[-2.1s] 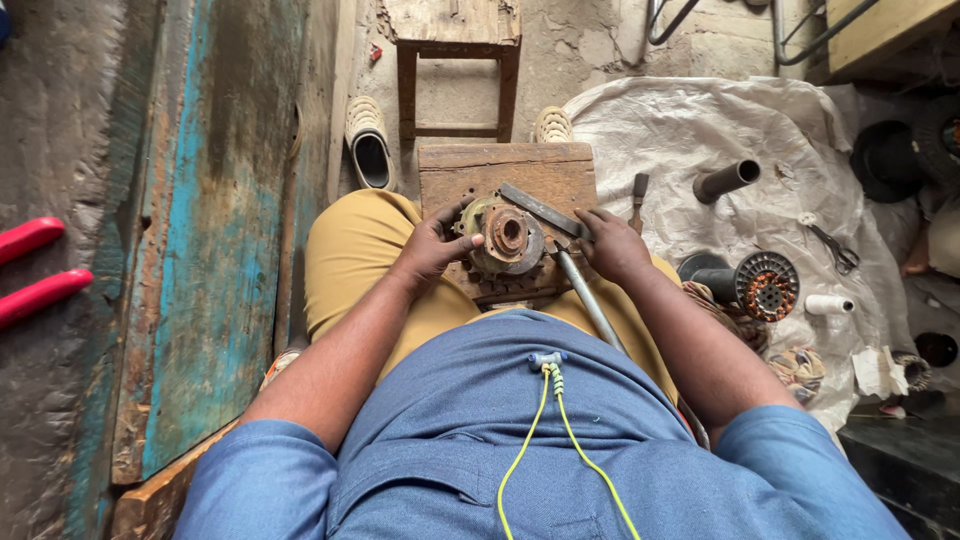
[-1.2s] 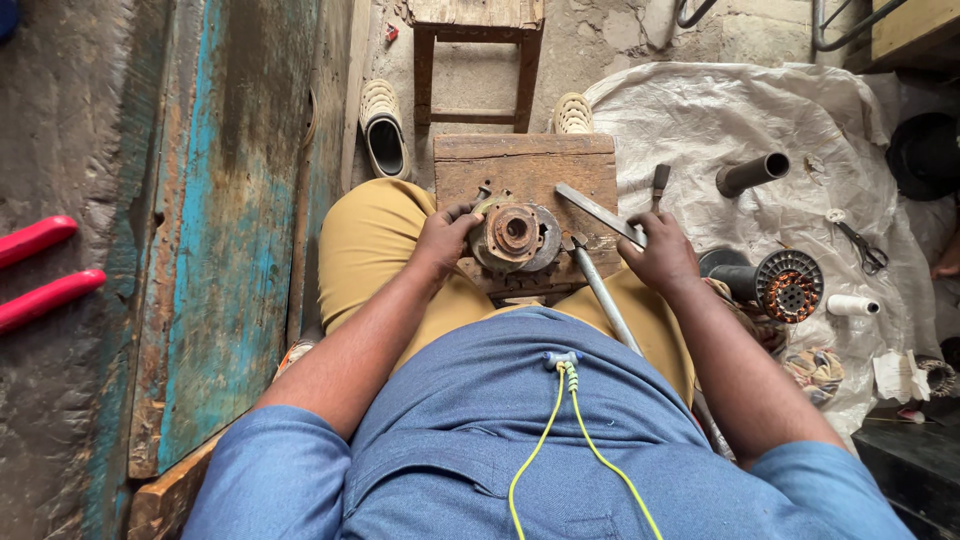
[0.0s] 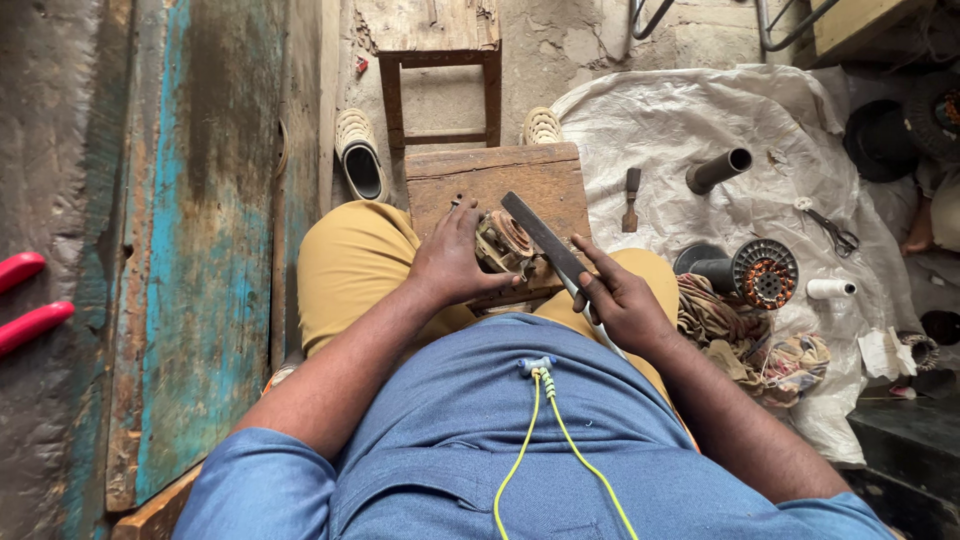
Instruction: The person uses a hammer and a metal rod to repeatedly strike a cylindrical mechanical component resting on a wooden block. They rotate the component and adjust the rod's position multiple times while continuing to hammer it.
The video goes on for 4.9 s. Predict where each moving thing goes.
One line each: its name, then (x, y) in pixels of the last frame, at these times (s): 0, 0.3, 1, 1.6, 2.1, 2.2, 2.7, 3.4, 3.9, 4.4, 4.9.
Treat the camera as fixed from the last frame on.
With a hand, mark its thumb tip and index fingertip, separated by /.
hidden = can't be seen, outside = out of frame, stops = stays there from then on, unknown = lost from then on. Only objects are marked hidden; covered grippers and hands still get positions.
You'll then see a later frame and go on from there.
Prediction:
flat steel file: (549, 247) (543, 248) (534, 243) (510, 213) (495, 201) (514, 229) (524, 180) (570, 260) (566, 256) (581, 233) (574, 227)
left hand: (519, 283)/(475, 200) (522, 285)/(475, 194) (517, 280)/(482, 206) (516, 286)/(483, 213) (513, 281)/(480, 210) (511, 278)/(478, 210) (503, 289)/(474, 217) (489, 293)/(480, 212) (491, 293)/(482, 215) (495, 289)/(483, 215) (493, 279)/(488, 202)
right hand: (583, 279)/(574, 240) (574, 282)/(559, 247) (563, 284)/(549, 236) (536, 258)/(526, 216) (528, 247)/(517, 202) (537, 266)/(522, 216) (538, 229)/(538, 182) (605, 304)/(592, 255) (605, 298)/(590, 253) (621, 275)/(602, 233) (625, 240)/(601, 217)

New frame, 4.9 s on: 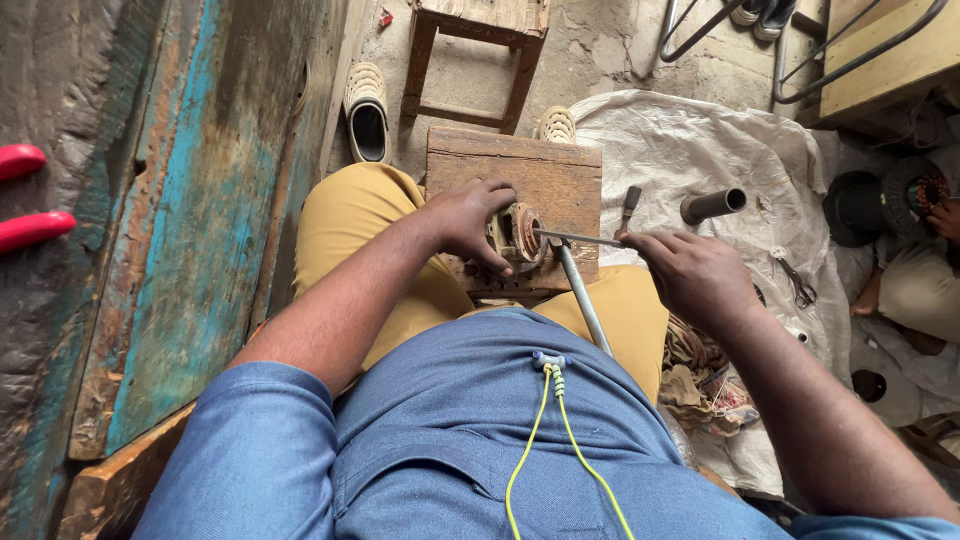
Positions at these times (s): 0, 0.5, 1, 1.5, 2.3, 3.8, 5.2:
rusty round metal pump housing: (514, 235) (518, 236) (519, 233) (519, 228) (525, 238) (529, 243) (534, 246)
flat steel file: (597, 240) (594, 249) (608, 230) (583, 262) (583, 248) (610, 258) (576, 306)
left hand: (503, 274)/(512, 196) (500, 272)/(521, 198) (498, 269)/(528, 195) (503, 265)/(528, 187) (512, 272)/(527, 198) (516, 277)/(533, 204) (529, 299)/(544, 182)
right hand: (645, 264)/(627, 237) (633, 273)/(608, 246) (652, 241)/(616, 217) (586, 263)/(579, 264) (577, 262)/(589, 249) (571, 245)/(585, 249) (566, 254)/(568, 264)

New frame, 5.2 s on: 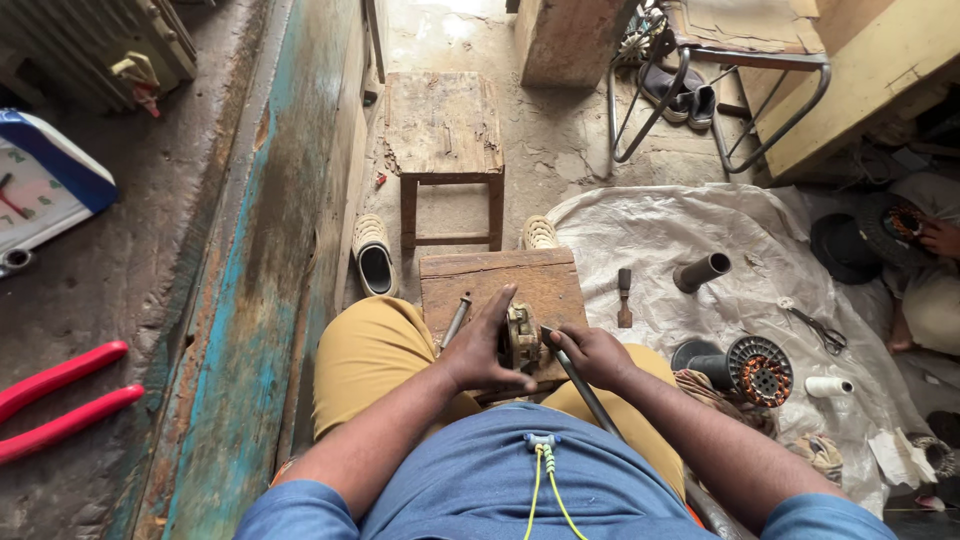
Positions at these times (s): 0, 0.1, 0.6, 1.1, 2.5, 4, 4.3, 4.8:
rusty round metal pump housing: (521, 337) (521, 337) (521, 342) (519, 343) (490, 348) (500, 349) (495, 346) (504, 355)
flat steel file: (579, 382) (580, 384) (563, 359) (557, 357) (644, 308) (593, 391) (627, 343) (574, 401)
left hand: (529, 385)/(514, 282) (526, 390)/(515, 287) (528, 390)/(525, 280) (526, 402)/(523, 290) (449, 301)/(511, 310) (498, 361)/(501, 283) (499, 354)/(498, 285) (522, 406)/(509, 300)
right hand: (555, 337)/(562, 345) (553, 339)/(561, 349) (545, 348)/(540, 360) (540, 377)/(546, 362) (549, 337)/(547, 323) (526, 362)/(516, 370) (538, 359)/(524, 336) (535, 377)/(534, 392)

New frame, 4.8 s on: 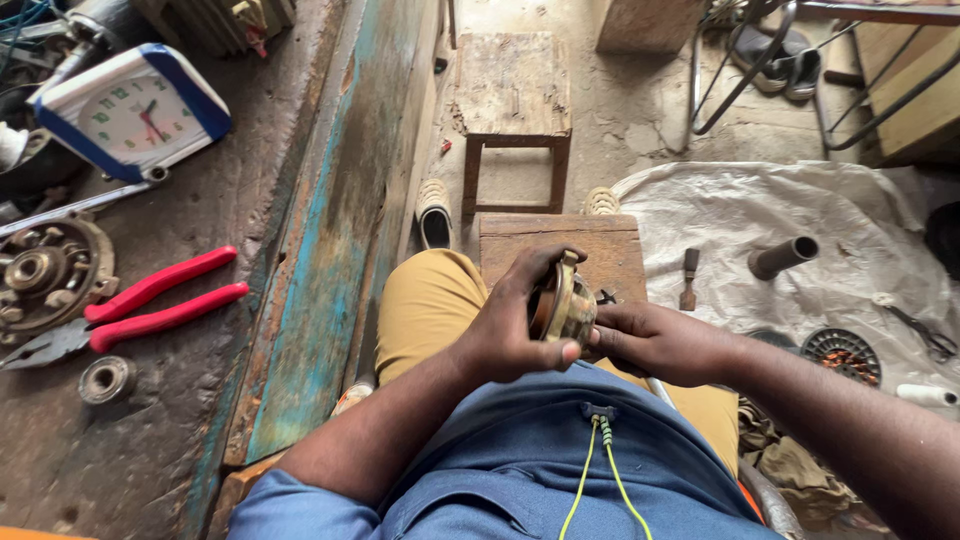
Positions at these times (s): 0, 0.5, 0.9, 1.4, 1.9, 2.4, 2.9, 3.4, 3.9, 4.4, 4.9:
rusty round metal pump housing: (564, 305) (560, 296) (549, 302) (587, 315) (609, 319) (546, 291) (561, 320) (521, 278) (495, 262) (485, 242) (489, 243)
flat steel file: (630, 364) (704, 305) (663, 326) (633, 337) (646, 346) (676, 295) (603, 334) (671, 356) (689, 315) (596, 216) (592, 207)
left hand: (579, 355)/(574, 251) (570, 307)/(556, 241) (560, 297)/(551, 254) (595, 379)/(599, 257) (638, 388)/(633, 233) (553, 259)/(537, 221) (562, 362)/(581, 268) (511, 308)/(554, 225) (440, 229)/(512, 201) (441, 212)/(487, 196) (452, 211)/(494, 193)
right hand: (591, 336)/(587, 353) (594, 316)/(604, 302) (580, 323)/(584, 302) (611, 357)/(597, 334) (596, 377)/(611, 329) (563, 338)/(588, 290) (577, 358)/(569, 341) (612, 322)/(627, 329) (652, 249)/(648, 253) (603, 265)/(591, 232) (596, 255)/(585, 252)

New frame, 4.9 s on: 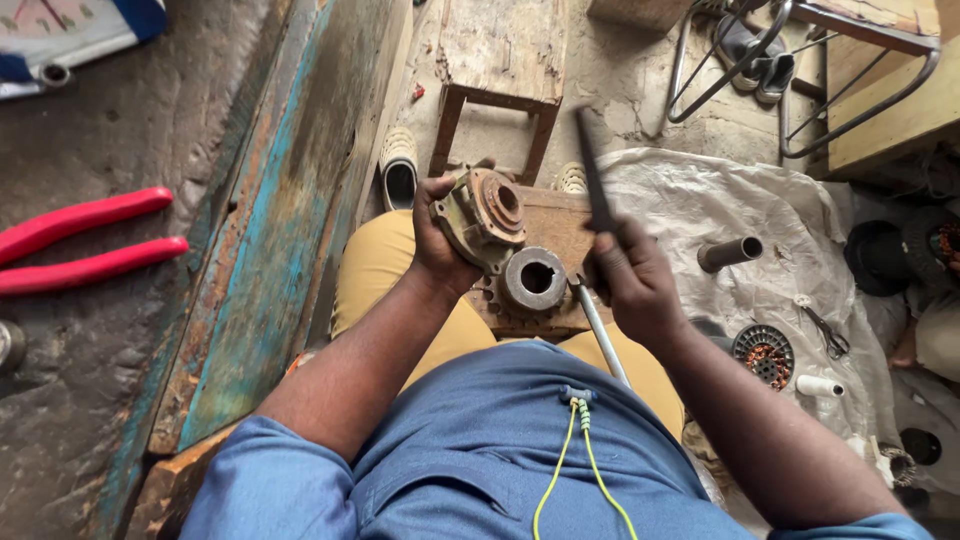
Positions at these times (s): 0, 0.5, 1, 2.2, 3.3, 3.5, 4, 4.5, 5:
rusty round metal pump housing: (482, 218) (486, 223) (487, 228) (559, 230) (557, 270) (551, 280) (548, 287) (537, 270) (583, 358)
flat steel file: (597, 195) (604, 212) (567, 244) (656, 259) (670, 269) (694, 273) (686, 286) (674, 301) (664, 286)
left hand: (446, 176)/(494, 162) (447, 184)/(504, 164) (443, 190)/(518, 161) (566, 269)/(582, 155) (563, 307)/(578, 225) (546, 310)/(569, 248) (543, 317)/(567, 252) (555, 289)/(561, 228) (517, 320)/(691, 261)
right hand: (594, 247)/(581, 241) (585, 270)/(569, 256) (588, 283)/(585, 282) (630, 296)/(619, 296) (671, 299)/(656, 294) (693, 304)/(678, 299) (682, 314)/(668, 311) (673, 327)/(661, 323) (660, 313)/(653, 311)

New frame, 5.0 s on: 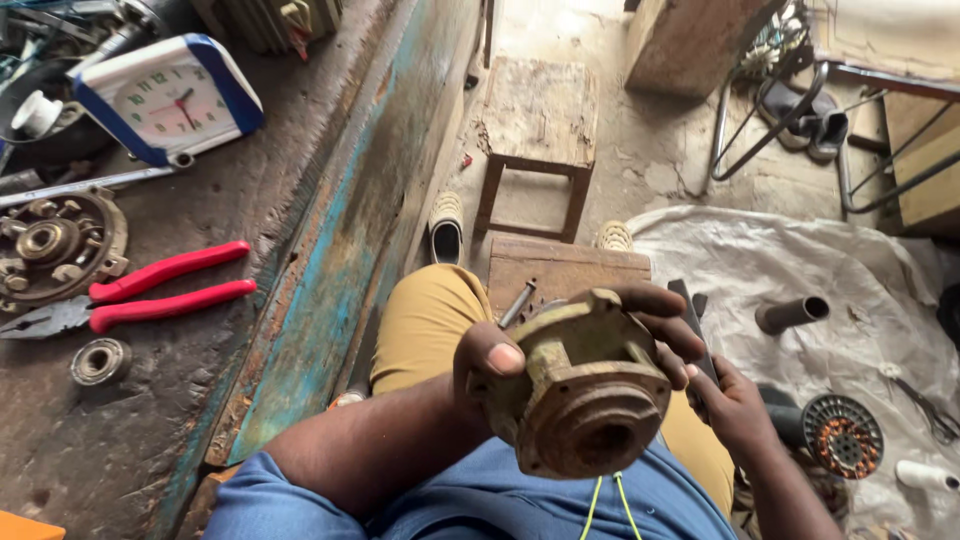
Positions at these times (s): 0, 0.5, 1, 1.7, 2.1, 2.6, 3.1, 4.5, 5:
rusty round metal pump housing: (578, 390) (570, 408) (504, 327) (521, 347) (527, 339) (530, 345) (523, 331) (521, 328) (526, 347)
flat steel file: (694, 342) (699, 353) (682, 373) (618, 364) (602, 368) (604, 360) (606, 368) (853, 317) (743, 396)
left hand: (517, 353)/(674, 309) (499, 384)/(662, 338) (460, 283)/(532, 265) (497, 307)/(547, 296) (518, 326)/(539, 288) (523, 320)/(547, 296) (511, 316)/(541, 288) (500, 284)/(546, 273) (491, 302)/(569, 287)
right hand: (692, 370)/(685, 367) (694, 386)/(686, 376) (696, 408)/(690, 374) (696, 401)/(626, 362) (675, 422)/(618, 371) (674, 393)/(610, 357) (645, 401)/(604, 350) (830, 326)/(802, 326) (675, 397)/(670, 378)

